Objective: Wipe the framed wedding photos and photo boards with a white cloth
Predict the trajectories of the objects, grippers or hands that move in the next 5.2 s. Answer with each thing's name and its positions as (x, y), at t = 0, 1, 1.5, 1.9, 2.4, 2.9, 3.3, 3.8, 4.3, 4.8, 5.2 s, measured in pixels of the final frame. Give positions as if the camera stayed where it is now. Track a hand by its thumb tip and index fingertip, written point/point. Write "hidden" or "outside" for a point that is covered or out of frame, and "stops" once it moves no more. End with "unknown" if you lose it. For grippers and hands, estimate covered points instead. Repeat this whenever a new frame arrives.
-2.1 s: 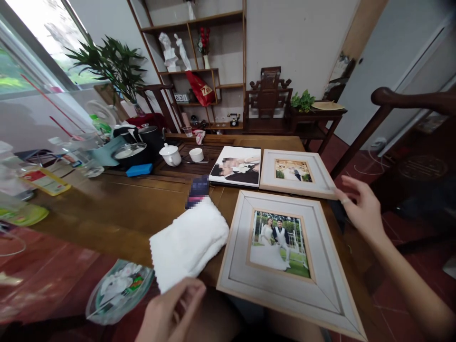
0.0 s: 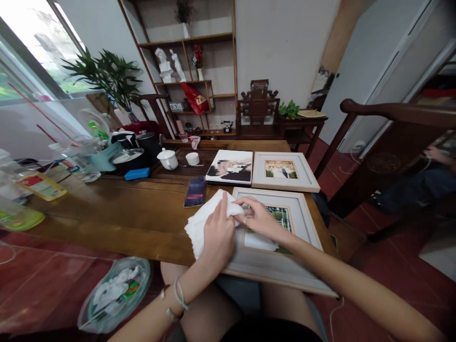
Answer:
white cloth: (211, 220) (212, 213) (219, 209) (228, 203) (229, 203) (232, 202) (238, 221) (229, 193) (230, 221) (231, 220) (230, 200)
left hand: (228, 223)/(230, 221) (218, 229)/(229, 222) (221, 226)/(234, 212) (229, 215)/(237, 213) (237, 221)/(241, 220) (234, 225)/(242, 222) (246, 246)/(252, 243) (237, 209)/(244, 204) (238, 246)/(243, 241) (240, 245)/(245, 241) (241, 221)/(244, 212)
right hand: (240, 217)/(234, 208) (303, 232)/(291, 219) (302, 232)/(288, 217) (302, 232)/(288, 218) (302, 231)/(289, 217) (301, 232)/(288, 218) (301, 232)/(286, 219) (298, 231)/(284, 219) (298, 233)/(282, 219) (295, 230)/(282, 219) (295, 230)/(281, 216)

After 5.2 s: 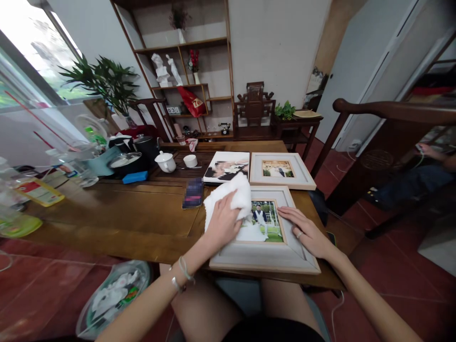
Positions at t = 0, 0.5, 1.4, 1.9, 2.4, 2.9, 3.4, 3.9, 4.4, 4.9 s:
white cloth: (228, 199) (235, 241) (228, 198) (235, 221) (236, 240) (231, 192) (232, 211) (239, 229) (239, 202) (235, 209)
left hand: (238, 219)/(242, 211) (248, 263)/(255, 254) (237, 214)/(243, 207) (246, 237)/(251, 232) (245, 257)/(253, 255) (238, 208)/(246, 202) (239, 229)/(247, 224) (246, 249)/(255, 244) (248, 219)/(254, 216) (243, 231)/(249, 223)

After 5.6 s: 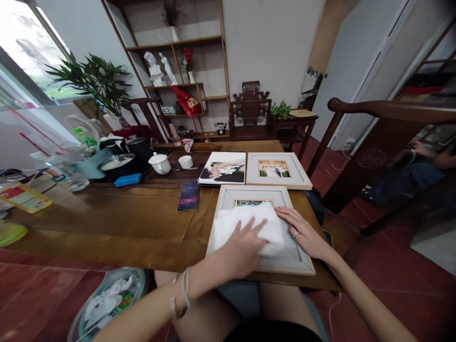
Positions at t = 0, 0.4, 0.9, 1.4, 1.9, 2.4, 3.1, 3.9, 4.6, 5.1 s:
white cloth: (248, 230) (265, 196) (227, 227) (255, 240) (229, 216) (228, 192) (228, 220) (230, 221) (228, 245) (242, 201)
left hand: (254, 256)/(267, 246) (263, 211)/(275, 209) (240, 250)/(246, 241) (276, 267)/(273, 255) (239, 238)/(242, 235) (236, 214)/(241, 204) (236, 245)/(239, 238) (241, 247)/(242, 236) (246, 275)/(250, 260) (263, 219)/(260, 213)

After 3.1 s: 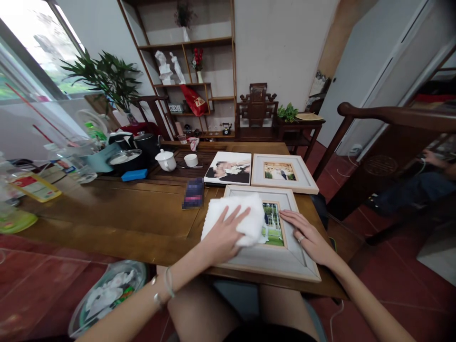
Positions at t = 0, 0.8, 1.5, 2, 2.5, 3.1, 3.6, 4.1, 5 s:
white cloth: (233, 219) (235, 221) (233, 244) (248, 201) (230, 217) (240, 248) (232, 191) (248, 248) (233, 212)
left hand: (240, 245)/(243, 238) (245, 247)/(247, 236) (250, 276)/(254, 262) (268, 221)/(265, 214) (242, 241)/(240, 236) (256, 282)/(260, 266) (247, 209)/(248, 201) (266, 279)/(266, 265) (241, 228)/(246, 228)

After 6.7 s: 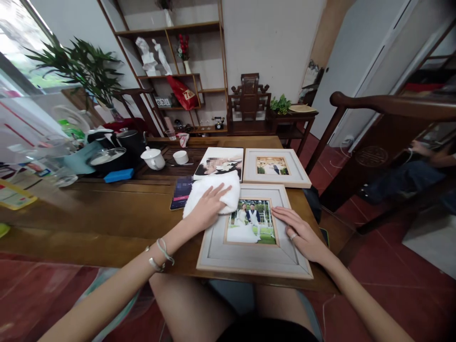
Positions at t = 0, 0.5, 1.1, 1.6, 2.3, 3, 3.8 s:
white cloth: (213, 194) (222, 224) (219, 245) (222, 191) (220, 228) (253, 238) (231, 231)
left hand: (212, 210)/(223, 209) (232, 250)/(234, 243) (235, 273)/(235, 259) (239, 209)/(239, 201) (237, 255)/(235, 248) (275, 264)/(271, 252) (247, 257)/(249, 245)

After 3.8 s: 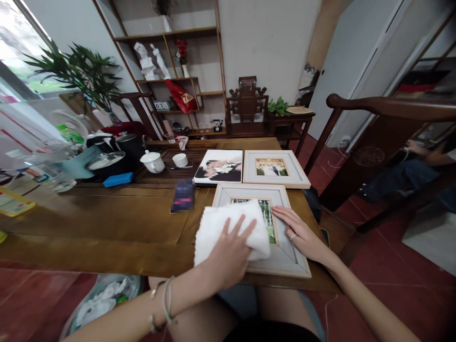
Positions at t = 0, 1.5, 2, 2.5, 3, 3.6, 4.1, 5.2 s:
white cloth: (232, 233) (222, 210) (227, 252) (223, 189) (229, 249) (225, 212) (222, 210) (230, 197)
left hand: (249, 258)/(251, 247) (234, 230)/(235, 228) (243, 284)/(245, 274) (236, 207)/(239, 200) (240, 281)/(245, 270) (235, 234)/(238, 229) (231, 233)/(233, 229) (240, 217)/(243, 210)

